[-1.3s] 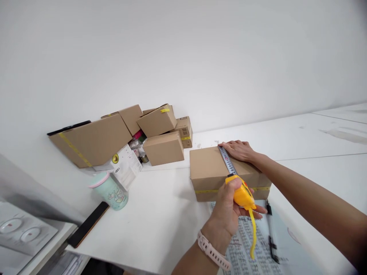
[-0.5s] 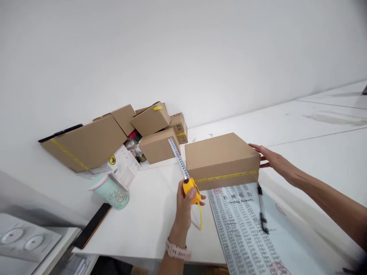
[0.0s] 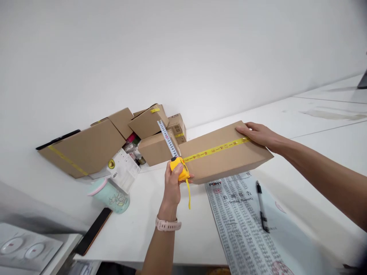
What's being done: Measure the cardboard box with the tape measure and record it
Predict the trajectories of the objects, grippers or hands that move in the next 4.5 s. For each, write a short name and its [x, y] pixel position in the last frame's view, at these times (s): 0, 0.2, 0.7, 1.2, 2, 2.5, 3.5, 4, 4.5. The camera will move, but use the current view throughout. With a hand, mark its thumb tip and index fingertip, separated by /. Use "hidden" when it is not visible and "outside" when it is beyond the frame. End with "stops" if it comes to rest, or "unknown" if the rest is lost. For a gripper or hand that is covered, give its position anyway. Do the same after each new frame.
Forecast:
yellow tape measure: [180, 168] [182, 169] [244, 211] [253, 210] [258, 211] [230, 223] [179, 180] [197, 158] [194, 157]
cardboard box with yellow tape stripe: [224, 153] [223, 154] [225, 155] [225, 155] [225, 155] [226, 157] [212, 160] stops
left hand: [183, 162]/[182, 160] [186, 163]/[183, 160] [263, 219]/[244, 197] [266, 211]/[251, 196] [281, 221]/[257, 200] [244, 233]/[222, 194] [182, 175]/[176, 171] [201, 166]/[199, 154] [195, 163]/[197, 150]
right hand: [236, 126]/[237, 129] [237, 129]/[238, 127] [238, 131]/[236, 126] [236, 129]/[228, 128] [236, 133]/[219, 133] [236, 133]/[225, 126] [239, 161]/[242, 148] [254, 180]/[256, 184] [235, 135]/[233, 135]

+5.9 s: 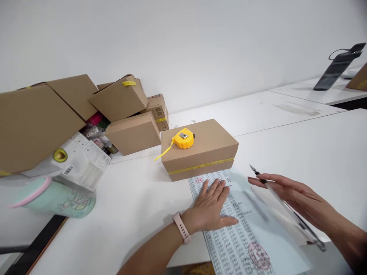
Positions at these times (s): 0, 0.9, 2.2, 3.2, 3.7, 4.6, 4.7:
black and white pen: [287, 207] [254, 166] [248, 164] stops
right hand: [271, 183]/[256, 176] [227, 171]/[231, 174] [226, 171]/[233, 176] stops

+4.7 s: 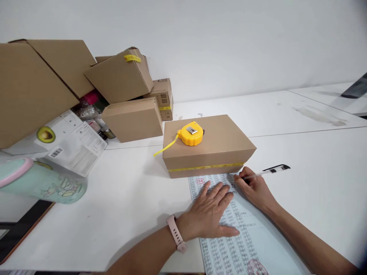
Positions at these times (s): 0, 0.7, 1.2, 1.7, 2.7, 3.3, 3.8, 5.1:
yellow tape measure: [192, 134] [192, 134] [192, 134] [192, 134] [192, 134] [192, 134] [192, 134] [171, 136]
black and white pen: [263, 173] [262, 173] [262, 173] [262, 172] [263, 172] [262, 172] [275, 212] [241, 204]
right hand: [233, 175]/[241, 182] [234, 176]/[241, 181] [235, 176]/[242, 181] [235, 177]/[242, 181] [236, 175]/[243, 180] [237, 176]/[243, 181] [255, 187]/[250, 182] [271, 109]/[269, 126]

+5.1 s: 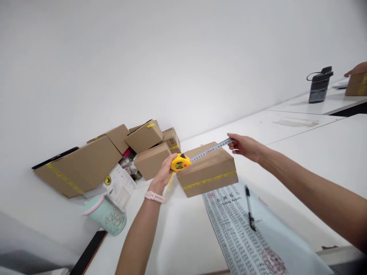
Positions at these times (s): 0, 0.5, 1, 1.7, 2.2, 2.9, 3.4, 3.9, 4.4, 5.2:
yellow tape measure: [181, 163] [166, 170] [168, 170] [208, 192] [209, 178] [217, 192] [181, 201] [176, 183] [176, 179] [218, 201]
cardboard box with yellow tape stripe: [206, 170] [206, 170] [206, 170] [206, 170] [206, 170] [206, 170] [206, 170] [206, 157] [206, 158] [204, 156]
left hand: [178, 153]/[181, 158] [166, 161]/[167, 162] [168, 162]/[169, 162] [196, 177]/[209, 184] [199, 164]/[207, 169] [205, 174]/[217, 180] [178, 192]/[178, 190] [174, 174]/[175, 171] [175, 169]/[175, 168] [216, 190]/[215, 187]
right hand: [224, 137]/[229, 144] [217, 148]/[221, 153] [215, 149]/[220, 156] [198, 137]/[201, 146] [197, 146]/[197, 149] [195, 148]/[195, 151] [239, 149]/[229, 150] [218, 140]/[219, 136] [212, 137]/[215, 135] [211, 138]/[200, 134]

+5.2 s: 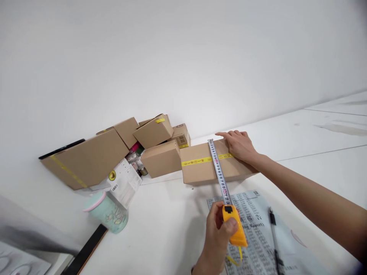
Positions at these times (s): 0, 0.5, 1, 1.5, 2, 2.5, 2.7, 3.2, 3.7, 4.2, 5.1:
yellow tape measure: [233, 225] [240, 228] [243, 231] [243, 242] outside outside outside [203, 176] [205, 166] stops
cardboard box with yellow tape stripe: [218, 161] [218, 161] [218, 161] [220, 165] [218, 180] [220, 177] stops
black and white pen: [275, 240] [275, 240] [275, 240] [275, 240] [275, 240] [275, 240] [275, 240] [275, 245] [319, 238] [291, 203] [279, 199]
left hand: [236, 218]/[231, 208] [244, 226]/[236, 211] [248, 231]/[237, 212] [245, 246]/[233, 217] outside/[217, 240] outside/[248, 271] outside/[219, 232] [211, 185]/[206, 167] [214, 173]/[212, 162] [262, 242]/[257, 218] [263, 241]/[257, 219]
right hand: [230, 142]/[216, 135] [226, 144]/[211, 142] [228, 144]/[211, 141] [220, 147]/[214, 141] [239, 182]/[233, 173] [277, 176]/[278, 192] [262, 222]/[272, 246] [262, 219]/[268, 220] [300, 220]/[296, 212] [257, 201]/[260, 207] [249, 202]/[260, 210]

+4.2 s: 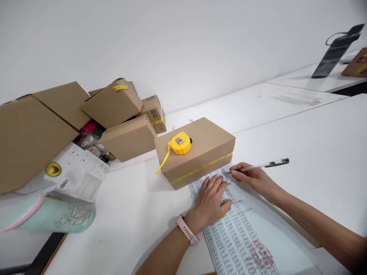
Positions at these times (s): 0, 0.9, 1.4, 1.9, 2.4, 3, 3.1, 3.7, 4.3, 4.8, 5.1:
black and white pen: [258, 166] [237, 161] [237, 161] [238, 161] [237, 162] [238, 162] [238, 162] [243, 162] stops
right hand: [231, 170]/[232, 174] [223, 171]/[231, 176] [222, 171]/[231, 176] [224, 171]/[232, 176] stops

